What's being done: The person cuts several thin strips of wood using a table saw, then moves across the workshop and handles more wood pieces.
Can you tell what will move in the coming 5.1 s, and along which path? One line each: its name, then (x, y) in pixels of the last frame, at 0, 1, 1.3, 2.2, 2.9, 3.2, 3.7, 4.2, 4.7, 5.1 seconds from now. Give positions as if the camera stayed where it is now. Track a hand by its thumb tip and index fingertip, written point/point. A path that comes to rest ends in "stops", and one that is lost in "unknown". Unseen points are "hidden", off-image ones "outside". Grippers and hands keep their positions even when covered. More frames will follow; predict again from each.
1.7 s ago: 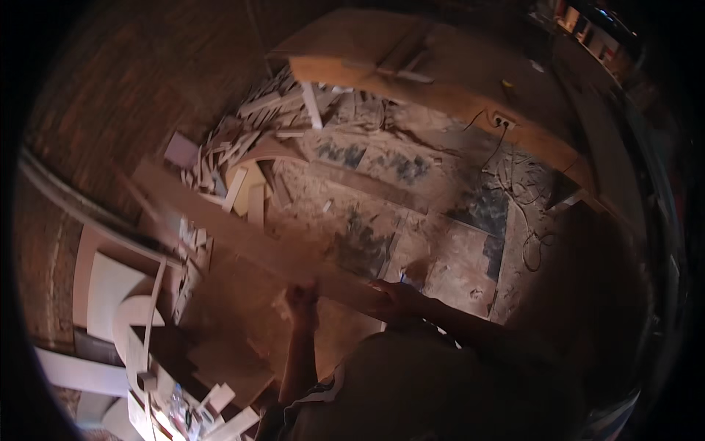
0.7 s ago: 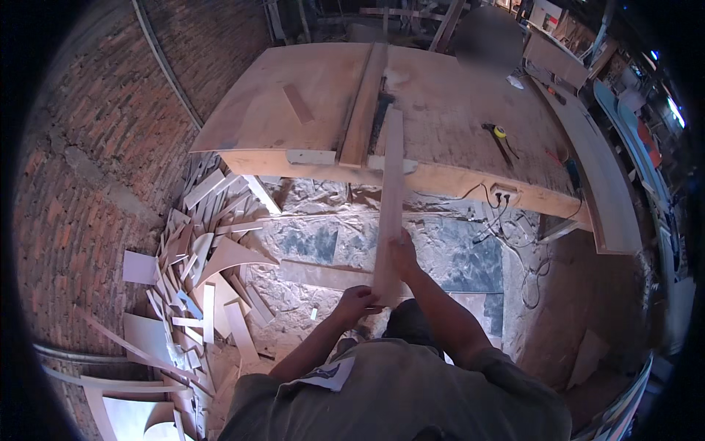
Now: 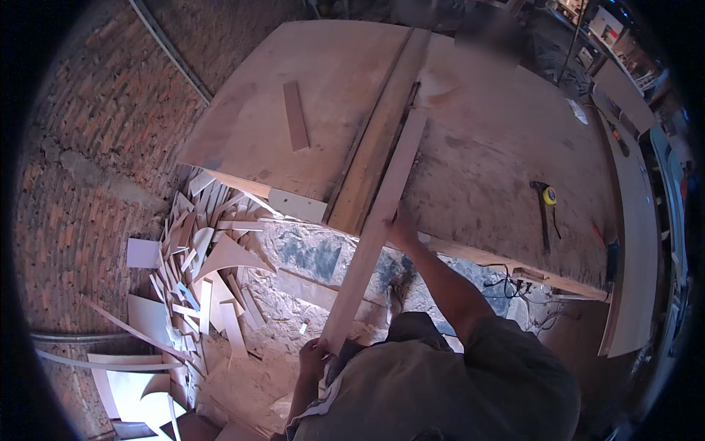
long flat wooden board: (377, 226) (383, 198) (395, 170) (397, 167) (401, 144) (404, 126) (405, 134) (410, 122) (415, 101) (420, 85)
left hand: (325, 342)/(325, 340) (335, 313)/(337, 317) (344, 285)/(347, 288) (360, 287)/(362, 299) (368, 252)/(371, 258) (372, 230)/(375, 237) (362, 234)/(355, 241) (325, 237)/(319, 237) (316, 241)/(311, 240) (318, 251)/(311, 247)
right hand: (384, 219)/(399, 196) (388, 195)/(404, 173) (395, 171)/(407, 154) (385, 224)/(398, 204) (389, 188)/(402, 173) (394, 169)/(406, 152) (388, 229)/(392, 208) (394, 215)/(399, 195) (403, 184)/(407, 171) (409, 157)/(414, 149)

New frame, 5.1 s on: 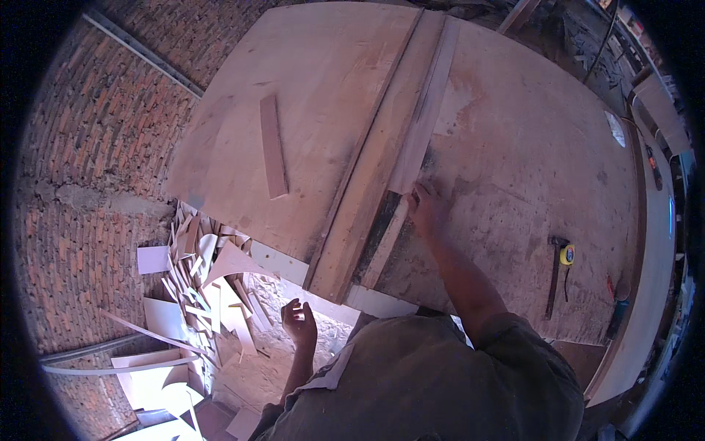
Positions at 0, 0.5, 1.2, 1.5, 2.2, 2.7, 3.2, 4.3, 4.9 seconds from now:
long flat wooden board: (431, 101) (437, 80) (448, 71) (441, 66) (441, 75) (438, 80) (462, 69) (476, 64) (482, 59)
thin wooden strip: hidden hidden hidden hidden hidden (400, 101) (415, 63) (393, 63) (394, 55)
left hand: (306, 304)/(298, 299) (313, 308)/(307, 303) (266, 274)/(264, 277) (259, 113)/(258, 112) (427, 71)/(430, 64) (434, 73)/(426, 68) (428, 71)/(429, 61) (431, 47)/(432, 36) (428, 54)/(429, 39)
right hand: (410, 197)/(417, 185) (421, 164)/(429, 156) (430, 144)/(435, 139) (426, 142)/(431, 137) (426, 147)/(429, 143) (429, 141)/(431, 134) (462, 120)/(464, 115) (475, 92)/(481, 90) (478, 84)/(489, 79)

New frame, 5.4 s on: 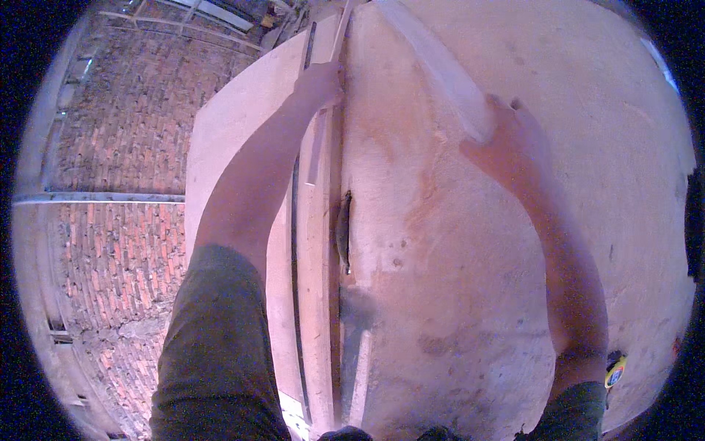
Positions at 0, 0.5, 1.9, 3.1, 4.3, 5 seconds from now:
long flat wooden board: (438, 64) (482, 116) (366, 383) (374, 340) (364, 356) (365, 342)
thin wooden strip: (328, 83) (236, 178) (270, 308) stops
left hand: (335, 87)/(336, 72) (240, 237)/(238, 224) outside (356, 421)/(357, 426) outside (363, 431)/(368, 438)
right hand: (475, 141)/(495, 105) (528, 308)/(529, 304) (374, 387)/(383, 366) (370, 344)/(374, 316) (368, 390)/(378, 366) (370, 366)/(377, 339)

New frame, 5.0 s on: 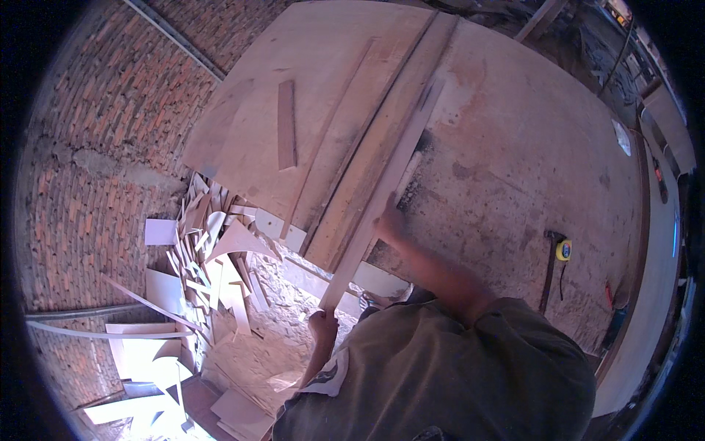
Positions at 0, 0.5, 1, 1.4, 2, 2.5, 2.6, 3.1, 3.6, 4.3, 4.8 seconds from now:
long flat wooden board: (386, 190) (393, 174) (392, 170) (398, 159) (401, 151) (411, 140) (409, 139) (415, 135) (412, 136) (421, 113) (432, 92)
left hand: (333, 307)/(333, 321) (341, 289)/(340, 303) (343, 285)/(344, 300) (350, 268)/(352, 283) (360, 251)/(357, 262) (318, 243)/(315, 236) (314, 241)/(310, 234) (317, 249)/(310, 239) (316, 251)/(311, 239) (319, 248)/(312, 235) (316, 248)/(306, 237)
right hand: (375, 220)/(396, 190) (381, 215)/(395, 185) (367, 238)/(388, 208) (376, 220)/(394, 191) (371, 247)/(373, 230) (366, 256)/(375, 236) (365, 254)/(375, 236) (373, 244)/(383, 226) (384, 225)/(393, 209) (401, 194)/(409, 180) (409, 168)/(417, 153)

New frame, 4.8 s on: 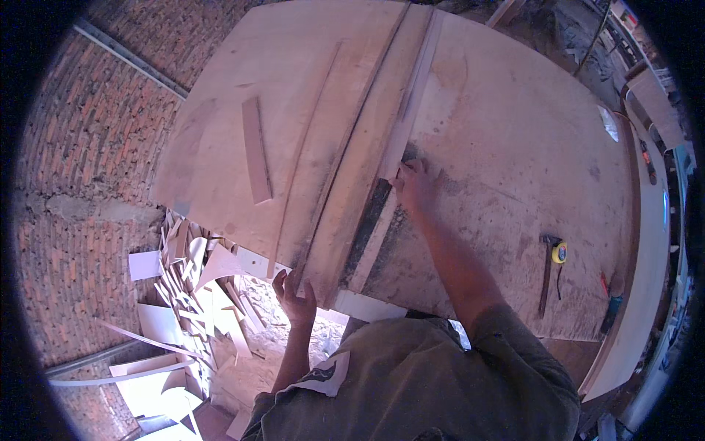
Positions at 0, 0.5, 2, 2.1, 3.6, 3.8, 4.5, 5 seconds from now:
long flat wooden board: (414, 97) (416, 92) (415, 85) (415, 85) (416, 77) (430, 64) (449, 57) (455, 48)
thin wooden strip: hidden hidden hidden hidden (407, 79) (421, 58) (428, 52) (424, 48)
left hand: (307, 282)/(294, 272) (299, 275)/(286, 265) (412, 66)/(413, 60) (412, 66)/(413, 60) (407, 68)/(409, 62) (407, 66)/(412, 58) (414, 62)/(416, 49) (420, 45)/(421, 35)
right hand: (395, 184)/(402, 166) (397, 179)/(401, 168) (399, 163)/(403, 154) (400, 162)/(403, 153) (410, 138)/(410, 130) (421, 123)/(420, 115) (454, 90)/(453, 86) (445, 76)/(449, 66)

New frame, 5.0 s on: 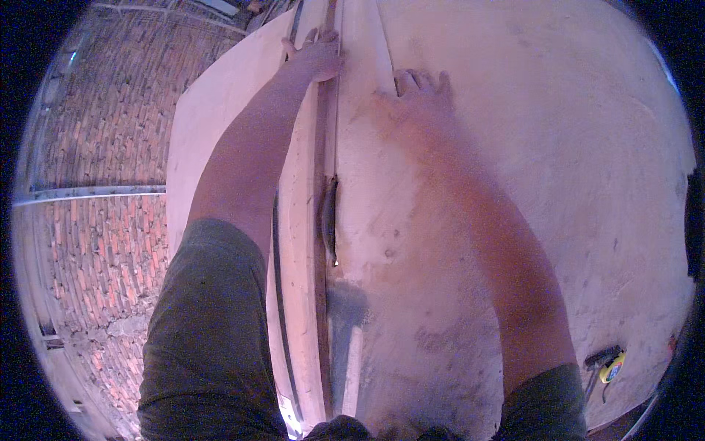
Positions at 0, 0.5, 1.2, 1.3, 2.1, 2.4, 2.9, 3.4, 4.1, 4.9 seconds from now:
long flat wooden board: (380, 39) (378, 30) (389, 9) (386, 10) (401, 348) (375, 342) (387, 377) (370, 373) (358, 362) (356, 336)
thin wooden strip: (334, 68) (319, 71) (208, 112) (200, 170) (208, 412) stops
left hand: (339, 57)/(335, 38) (328, 59)/(319, 46) (218, 134)/(212, 114) (223, 197)/(213, 178) (380, 415)/(384, 406) (359, 412)/(363, 398) outside/(356, 436) outside outside/(360, 437) (356, 423)/(359, 423)
right hand: (389, 99)/(388, 75) (392, 100)/(393, 88) (428, 82)/(427, 68) (444, 99)/(444, 83) (390, 430)/(396, 422) (410, 401)/(414, 392) (392, 341)/(415, 312) (370, 379)/(376, 354) (355, 368)/(367, 339) (351, 389)/(360, 365)

